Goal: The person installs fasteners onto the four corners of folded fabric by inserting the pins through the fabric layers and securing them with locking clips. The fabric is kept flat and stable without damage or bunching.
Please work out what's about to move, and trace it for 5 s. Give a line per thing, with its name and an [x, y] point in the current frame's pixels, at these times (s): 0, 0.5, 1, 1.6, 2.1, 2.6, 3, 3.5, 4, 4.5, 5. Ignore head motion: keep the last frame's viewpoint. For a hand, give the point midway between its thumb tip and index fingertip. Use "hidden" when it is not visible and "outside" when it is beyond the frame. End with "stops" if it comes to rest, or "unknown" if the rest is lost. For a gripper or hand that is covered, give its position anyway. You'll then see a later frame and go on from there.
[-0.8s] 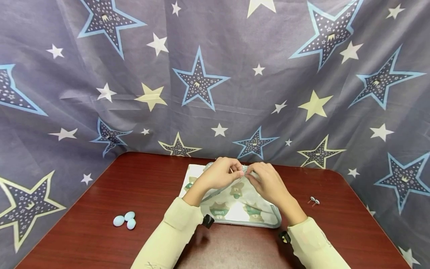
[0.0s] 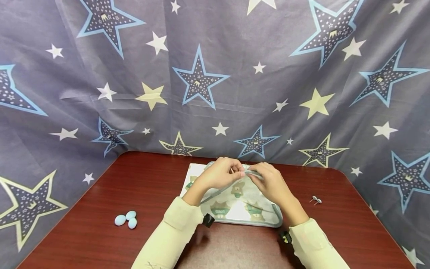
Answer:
light blue locking clip: [131, 215] [131, 215] hidden hidden hidden hidden hidden hidden [156, 201] [184, 176] [207, 168]
left hand: [238, 174] [225, 175] [190, 189] [153, 205] [140, 207] [144, 207] [148, 210] [148, 207] [155, 200] [181, 175] [203, 168]

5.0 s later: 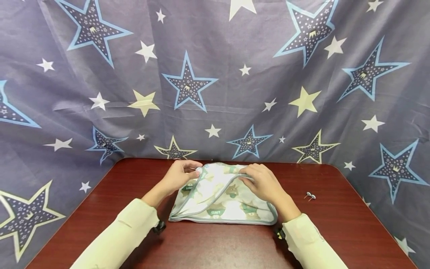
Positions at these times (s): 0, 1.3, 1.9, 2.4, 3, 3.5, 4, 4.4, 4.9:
light blue locking clip: [199, 170] [230, 167] [233, 169] [233, 170] [236, 170] hidden hidden hidden hidden
left hand: [196, 170] [226, 167] [228, 169] [228, 169] [230, 170] [232, 180] [224, 170] [200, 161] [199, 168]
right hand: [234, 175] [231, 178] [231, 178] [234, 176] [236, 176] [237, 179] [250, 176] [263, 181] [281, 188]

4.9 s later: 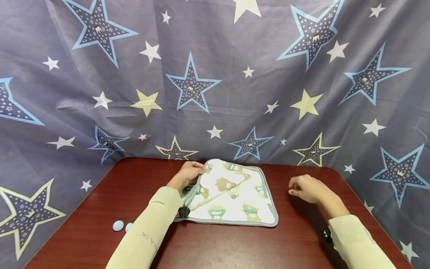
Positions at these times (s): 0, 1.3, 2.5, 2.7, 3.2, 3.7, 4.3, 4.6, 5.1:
small round-headed fastener pin: hidden hidden [275, 179] [268, 181] [257, 178] [252, 175] [240, 182] stops
left hand: [201, 169] [233, 206] [227, 207] [227, 207] [234, 207] [233, 194] [227, 178] stops
right hand: [282, 190] [295, 193] [269, 176] [263, 177] [251, 177] [244, 171] [234, 182] stops

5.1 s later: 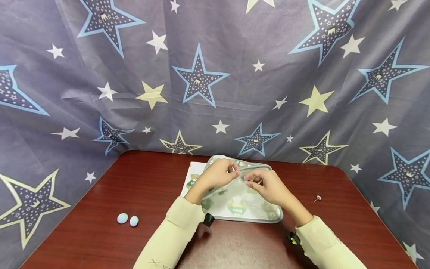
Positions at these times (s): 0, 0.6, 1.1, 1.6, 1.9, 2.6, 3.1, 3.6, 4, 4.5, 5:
left hand: [233, 173] [235, 174] [235, 175] [235, 176] [235, 176] [235, 175] [233, 172] [212, 180] [185, 190] [154, 204] [138, 216]

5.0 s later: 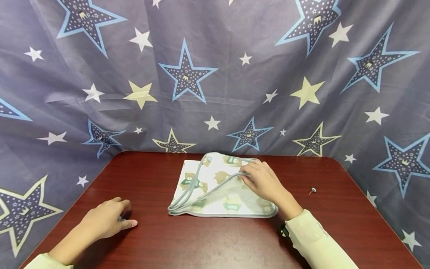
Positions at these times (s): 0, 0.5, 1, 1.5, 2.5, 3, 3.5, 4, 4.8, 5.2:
light blue locking clip: hidden [124, 213] [137, 211] [146, 202] [175, 181] [193, 174] [215, 168] [228, 168] [232, 170] [234, 171]
left hand: [130, 218] [129, 215] [135, 213] [144, 203] [172, 180] [188, 173] [210, 166] [223, 166] [227, 169] [228, 170]

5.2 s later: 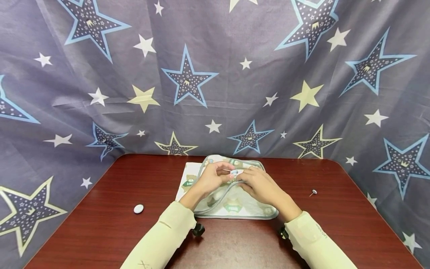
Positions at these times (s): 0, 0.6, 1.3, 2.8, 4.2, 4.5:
left hand: [229, 172] [228, 170] [229, 172] [214, 158] [224, 182] [232, 203]
right hand: [232, 183] [234, 178] [235, 177] [262, 171] [299, 190] [301, 191]

